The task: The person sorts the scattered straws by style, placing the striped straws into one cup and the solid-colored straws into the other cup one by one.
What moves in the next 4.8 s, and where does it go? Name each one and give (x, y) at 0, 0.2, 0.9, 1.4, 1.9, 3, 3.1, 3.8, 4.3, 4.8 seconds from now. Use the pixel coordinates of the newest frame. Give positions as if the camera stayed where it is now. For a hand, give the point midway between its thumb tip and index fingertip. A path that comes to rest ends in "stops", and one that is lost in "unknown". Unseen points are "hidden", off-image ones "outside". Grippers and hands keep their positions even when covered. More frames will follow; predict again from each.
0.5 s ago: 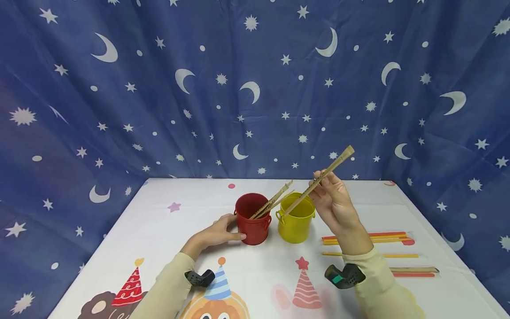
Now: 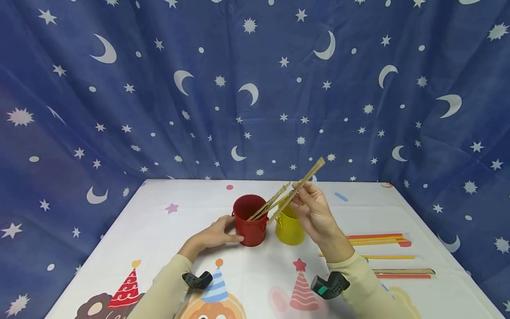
brown paper-wrapped straw: (296, 191) (292, 190) (287, 189) (280, 191) (272, 204) stops
right hand: (296, 186) (293, 185) (294, 181) (287, 184) (292, 181) (303, 177) (305, 176) (316, 183) (326, 221) (354, 252)

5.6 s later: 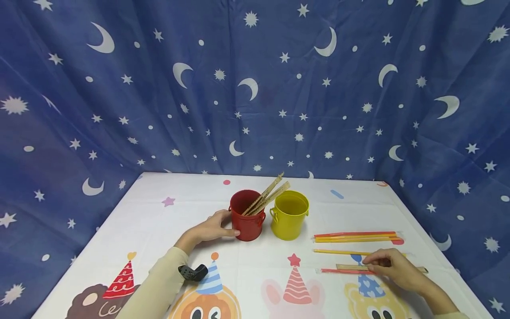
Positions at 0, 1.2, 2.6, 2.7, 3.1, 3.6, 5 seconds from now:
brown paper-wrapped straw: (381, 269) (375, 258) (336, 229) (334, 228) (323, 221) (308, 204) (274, 171)
right hand: (366, 266) (364, 259) (335, 225) (335, 223) (326, 216) (313, 199) (279, 163)

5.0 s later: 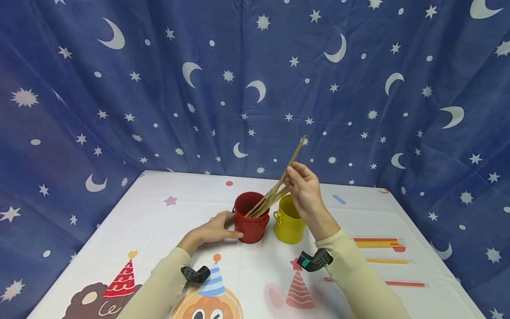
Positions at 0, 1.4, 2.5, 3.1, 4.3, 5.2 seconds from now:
brown paper-wrapped straw: (285, 174) (270, 181) (267, 187) stops
left hand: (241, 224) (241, 224) (241, 224) (240, 223) (240, 229) (280, 248)
right hand: (288, 166) (270, 177) (280, 180) (302, 187) (324, 213) (341, 226)

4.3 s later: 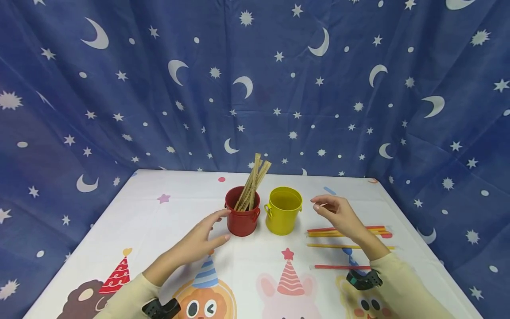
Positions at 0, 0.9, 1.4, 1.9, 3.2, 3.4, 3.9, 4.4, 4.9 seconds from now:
red plastic straw: (346, 229) (346, 229) (346, 229) (346, 229) (344, 229) (344, 228) (347, 220) (345, 204) (343, 186)
left hand: (230, 223) (269, 239) (272, 230) (271, 223) (277, 215) stops
right hand: (311, 204) (329, 216) (334, 214) (335, 218) (333, 228) (333, 228) (335, 221) (336, 203) (341, 183)

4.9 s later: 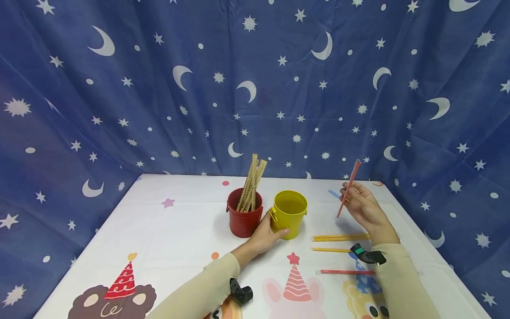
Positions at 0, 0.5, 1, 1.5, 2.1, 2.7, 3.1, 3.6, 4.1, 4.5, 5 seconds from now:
red plastic straw: (348, 189) (365, 176) (364, 175) (336, 175) (319, 180) (316, 186) stops
right hand: (347, 186) (357, 174) (355, 173) (331, 175) (314, 184) (314, 192) (319, 203) (335, 227) (338, 236) stops

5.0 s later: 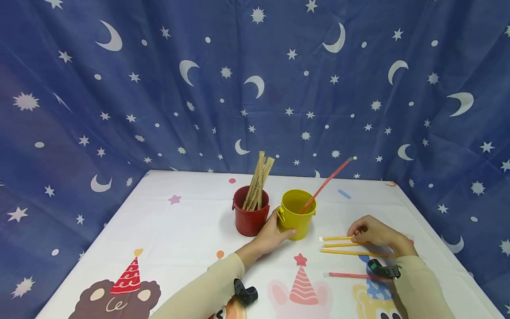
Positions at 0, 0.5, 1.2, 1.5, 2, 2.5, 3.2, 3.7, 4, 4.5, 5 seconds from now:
yellow plastic straw: (361, 237) (362, 231) (361, 215) (361, 205) (368, 189) (385, 183) (392, 181) (381, 181) (372, 182) (353, 186) (341, 189)
right hand: (348, 239) (348, 233) (350, 214) (352, 204) (366, 188) (384, 179) (398, 175) (388, 176) (378, 177) (355, 182) (343, 189)

